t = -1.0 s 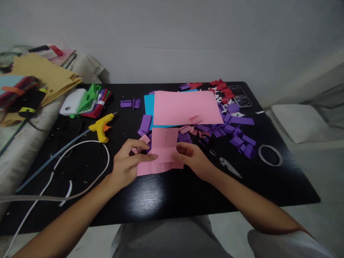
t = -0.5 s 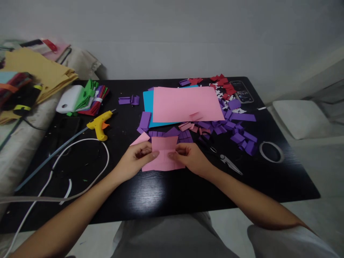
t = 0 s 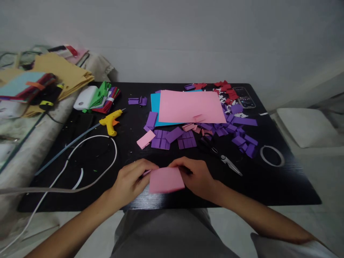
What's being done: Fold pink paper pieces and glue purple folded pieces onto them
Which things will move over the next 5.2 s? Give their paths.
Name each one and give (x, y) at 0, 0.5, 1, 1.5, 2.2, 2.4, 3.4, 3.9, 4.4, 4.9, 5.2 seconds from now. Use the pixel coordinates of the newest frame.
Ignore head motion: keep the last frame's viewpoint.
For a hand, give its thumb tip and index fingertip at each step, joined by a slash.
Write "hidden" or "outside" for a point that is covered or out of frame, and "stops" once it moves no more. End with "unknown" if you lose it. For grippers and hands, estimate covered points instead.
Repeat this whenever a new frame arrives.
folded pink paper: (166, 179) (167, 176) (164, 169) (164, 166) (165, 163) (164, 162) (166, 163) (165, 163) (165, 162) (166, 164) (168, 171)
left hand: (153, 173)/(158, 170) (157, 173)/(158, 173) (158, 166)/(153, 165) (159, 181)/(169, 173) (169, 183)/(173, 169) (169, 185)/(174, 169) (169, 184)/(174, 169) (169, 184)/(174, 168) (168, 183)/(174, 169) (168, 177)/(170, 168) (167, 174)/(169, 170)
right hand: (176, 167)/(168, 167) (172, 172)/(169, 172) (173, 165)/(177, 166) (175, 171)/(168, 173) (178, 178)/(171, 173) (181, 179)/(174, 175) (188, 185)/(183, 178) (181, 182)/(171, 177) (182, 185)/(174, 181) (180, 181)/(176, 180) (177, 172)/(172, 167)

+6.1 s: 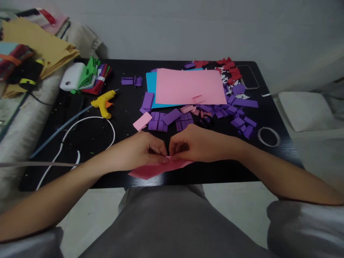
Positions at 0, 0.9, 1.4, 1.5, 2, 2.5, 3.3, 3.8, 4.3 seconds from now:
folded pink paper: (160, 167) (161, 178) (162, 190) (161, 190) (162, 191) (162, 183) (162, 178) (161, 179) (156, 175)
left hand: (166, 160)/(166, 165) (167, 168)/(160, 174) (171, 176)/(172, 178) (171, 177)/(173, 177) (173, 174)/(168, 175) (163, 169)/(167, 175) (159, 165)/(163, 165) (167, 169)/(162, 171) (165, 166)/(162, 170)
right hand: (173, 158)/(173, 160) (174, 163)/(174, 164) (176, 167)/(178, 168) (176, 167)/(177, 168) (177, 164)/(180, 166) (177, 165)/(180, 165) (178, 165)/(171, 163) (177, 165)/(168, 165) (180, 167)/(170, 154)

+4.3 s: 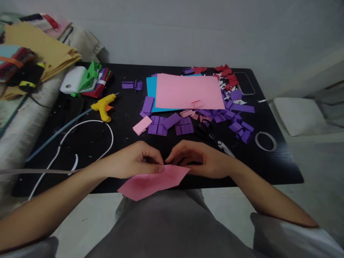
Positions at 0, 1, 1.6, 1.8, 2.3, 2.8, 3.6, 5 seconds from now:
folded pink paper: (156, 180) (157, 166) (161, 159) (164, 152) (164, 157) (164, 156) (164, 156) (163, 160)
left hand: (164, 170)/(161, 175) (159, 162)/(160, 165) (151, 148)/(156, 145) (153, 168)/(161, 150) (164, 155)/(164, 158) (164, 154)/(163, 159) (165, 158)/(163, 158) (144, 158)/(157, 157)
right hand: (180, 172)/(170, 158) (168, 170)/(169, 156) (169, 163)/(169, 155) (170, 158)/(172, 151) (170, 159)/(173, 151) (166, 162)/(171, 147) (166, 163)/(171, 148) (185, 156)/(169, 159)

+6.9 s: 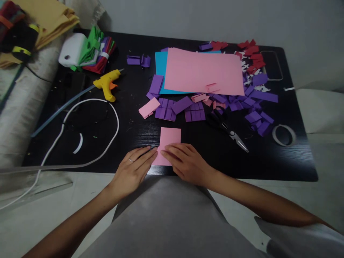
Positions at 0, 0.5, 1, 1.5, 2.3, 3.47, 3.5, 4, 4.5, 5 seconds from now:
folded pink paper: (168, 146) (168, 145) (168, 145) (166, 147) (171, 149) (171, 146) (171, 145) (172, 149) (174, 154) (172, 160)
left hand: (149, 162)/(160, 153) (155, 165)/(162, 155) (155, 163)/(159, 157) (139, 170)/(148, 165) (162, 155)/(165, 146) (169, 157)/(175, 149) (170, 157)/(175, 148) (165, 140)/(166, 139) (173, 146)/(174, 151) (162, 156)/(165, 150)
right hand: (173, 162)/(161, 153) (172, 162)/(160, 152) (173, 162)/(159, 152) (173, 161)/(160, 152) (184, 151)/(180, 149) (184, 154)/(181, 146) (184, 154)/(181, 146) (192, 137)/(185, 130) (194, 129)/(187, 149) (193, 176)/(190, 167)

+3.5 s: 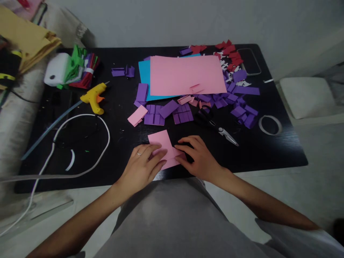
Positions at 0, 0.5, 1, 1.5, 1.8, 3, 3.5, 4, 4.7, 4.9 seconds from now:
folded pink paper: (163, 150) (161, 153) (160, 159) (159, 165) (160, 149) (158, 60) (155, 78) (156, 85) (148, 54) (161, 47)
left hand: (163, 161)/(167, 152) (153, 146)/(156, 145) (159, 151)/(162, 155) (150, 162)/(153, 156) (147, 131)/(154, 132) (113, 24)/outside (129, 76)/(131, 61) (138, 84)/(147, 81) unknown
right hand: (177, 157)/(173, 149) (177, 140)/(172, 134) (171, 134)/(172, 152) (178, 178)/(176, 170) (177, 145)/(177, 138) (173, 64)/(173, 61) (171, 87)/(174, 83) (164, 86)/(170, 61) (155, 65)/(165, 70) (166, 48)/(174, 53)

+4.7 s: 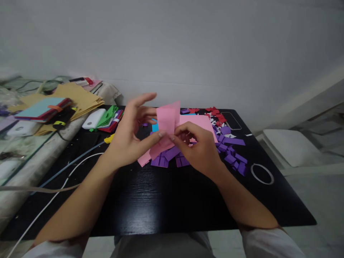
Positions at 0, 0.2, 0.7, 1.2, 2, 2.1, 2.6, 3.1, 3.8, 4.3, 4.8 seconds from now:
folded pink paper: (167, 132) (174, 127) (177, 123) (176, 124) (170, 123) (168, 124) (169, 130) (170, 131) (171, 134) (172, 136) (172, 137)
left hand: (164, 134)/(157, 98) (167, 134)/(166, 124) (174, 129)/(169, 128) (168, 126)/(167, 129) (171, 129)/(165, 118) (171, 131)/(165, 117) (161, 126)/(156, 118) (163, 126)/(158, 130) (164, 129)/(158, 133) (166, 130)/(161, 129) (168, 134)/(161, 127)
right hand: (170, 135)/(175, 137) (177, 129)/(181, 131) (176, 128)/(179, 134) (175, 135)/(168, 137) (176, 136)/(163, 130) (177, 137)/(162, 128) (172, 129)/(180, 119) (169, 130)/(171, 132) (168, 133)/(169, 128) (169, 131)/(171, 126) (170, 130)/(173, 126)

